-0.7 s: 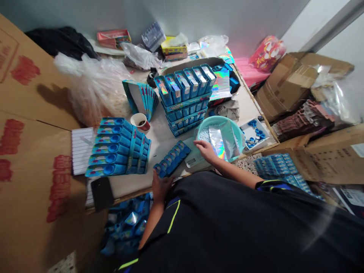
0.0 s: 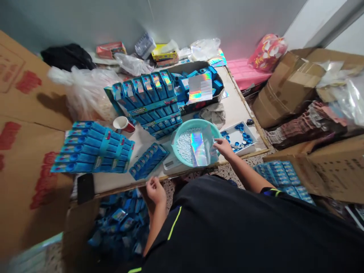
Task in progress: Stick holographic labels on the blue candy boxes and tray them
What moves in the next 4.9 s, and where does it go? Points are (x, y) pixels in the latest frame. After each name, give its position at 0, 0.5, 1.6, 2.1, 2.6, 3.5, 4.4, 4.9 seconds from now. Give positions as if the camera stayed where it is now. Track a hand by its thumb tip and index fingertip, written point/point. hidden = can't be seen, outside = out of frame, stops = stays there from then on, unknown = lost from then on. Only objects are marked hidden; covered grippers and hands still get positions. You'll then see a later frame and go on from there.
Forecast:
holographic label sheet: (203, 148) (188, 139) (88, 241) (117, 224) (140, 214) (148, 214) (176, 169) (199, 150)
small holographic label: hidden hidden hidden hidden hidden hidden (157, 203) (147, 176)
right hand: (214, 145)/(213, 140) (200, 155)/(190, 148) (137, 196)/(139, 195) (132, 196)/(138, 197) (151, 191)/(151, 194) (153, 194)/(155, 197) (180, 157)/(180, 159) (197, 143)/(196, 137)

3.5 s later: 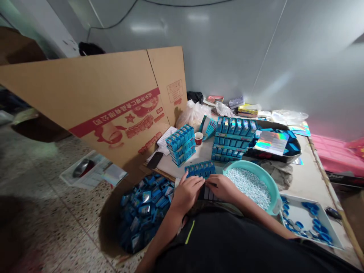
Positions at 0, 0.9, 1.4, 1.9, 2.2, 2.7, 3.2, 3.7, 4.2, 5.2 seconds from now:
holographic label sheet: (205, 191) (230, 181) (255, 184) (258, 177) stops
small holographic label: hidden (205, 194) (205, 172) (214, 164) (216, 164) (216, 165) (217, 165) (217, 162) stops
left hand: (199, 187)/(206, 181) (208, 196)/(210, 195) (211, 171)/(210, 172) (214, 159)/(213, 162) (215, 159)/(214, 161) (215, 160)/(215, 162) (214, 158)/(215, 161) (216, 154)/(215, 158) (217, 157)/(216, 158) unknown
right hand: (207, 184)/(205, 188) (237, 176)/(234, 178) (256, 177)/(256, 172) (217, 165)/(215, 164) (217, 166)/(218, 163) (217, 169)/(218, 167) (217, 171)/(219, 166) (216, 165)/(218, 164) (218, 164)/(220, 163) (211, 160)/(213, 169)

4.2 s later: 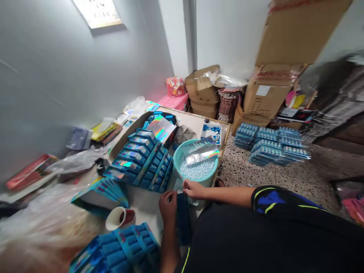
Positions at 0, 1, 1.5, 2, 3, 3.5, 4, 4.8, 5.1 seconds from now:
holographic label sheet: (201, 151) (201, 151) (201, 151) (197, 159) (189, 154) (203, 143) (209, 151) (191, 186) (189, 188)
right hand: (184, 192)/(183, 189) (180, 202)/(190, 199) (209, 145)/(209, 142) (214, 154)/(208, 154) (206, 170)/(202, 159) (216, 149)/(214, 147) unknown

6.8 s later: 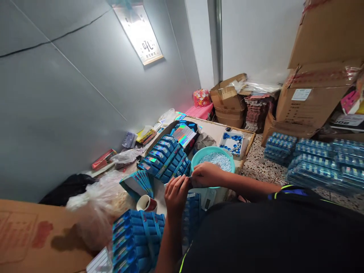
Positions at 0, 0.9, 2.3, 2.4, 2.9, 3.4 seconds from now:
holographic label sheet: (192, 182) hidden (225, 168) stops
small holographic label: hidden hidden (185, 205) (186, 204) (191, 198) (195, 205)
left hand: (187, 184)/(190, 178) (189, 181)/(193, 176) (179, 207)/(177, 210) (179, 207)/(178, 211) (190, 204)/(189, 208) (191, 204)/(189, 206)

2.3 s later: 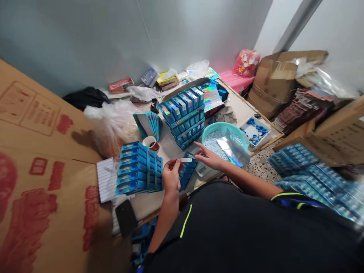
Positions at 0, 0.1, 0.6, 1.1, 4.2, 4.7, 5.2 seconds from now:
small holographic label: (186, 160) (187, 159) (193, 157) (192, 164) (195, 160) stops
red plastic stool: hidden hidden hidden outside hidden hidden (229, 195)
left hand: (180, 159)/(176, 161) (180, 159)/(176, 161) (189, 161)/(186, 163) (189, 161)/(187, 162) unknown
right hand: (195, 158)/(194, 142) (190, 166)/(188, 147) (198, 157)/(196, 159) (195, 164)/(196, 167) unknown

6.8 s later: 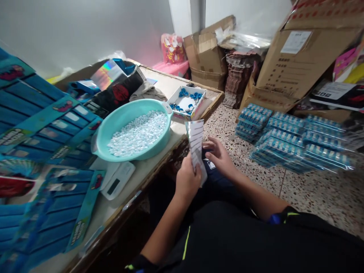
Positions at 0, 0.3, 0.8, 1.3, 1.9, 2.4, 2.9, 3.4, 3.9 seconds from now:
holographic label sheet: (196, 150) (210, 153) (197, 177) (171, 198) (150, 209) (138, 141) (140, 136) stops
small holographic label: hidden hidden hidden hidden hidden outside (9, 234) (49, 219) (49, 218)
left hand: (199, 165)/(196, 152) (212, 171)/(216, 161) (173, 178)/(174, 172) (143, 210)/(143, 200) (133, 237)/(135, 235) outside outside (34, 213)/(35, 219) (41, 211)/(38, 210)
right hand: (203, 153)/(206, 138) (209, 151)/(206, 148) (186, 175)/(188, 179) unknown

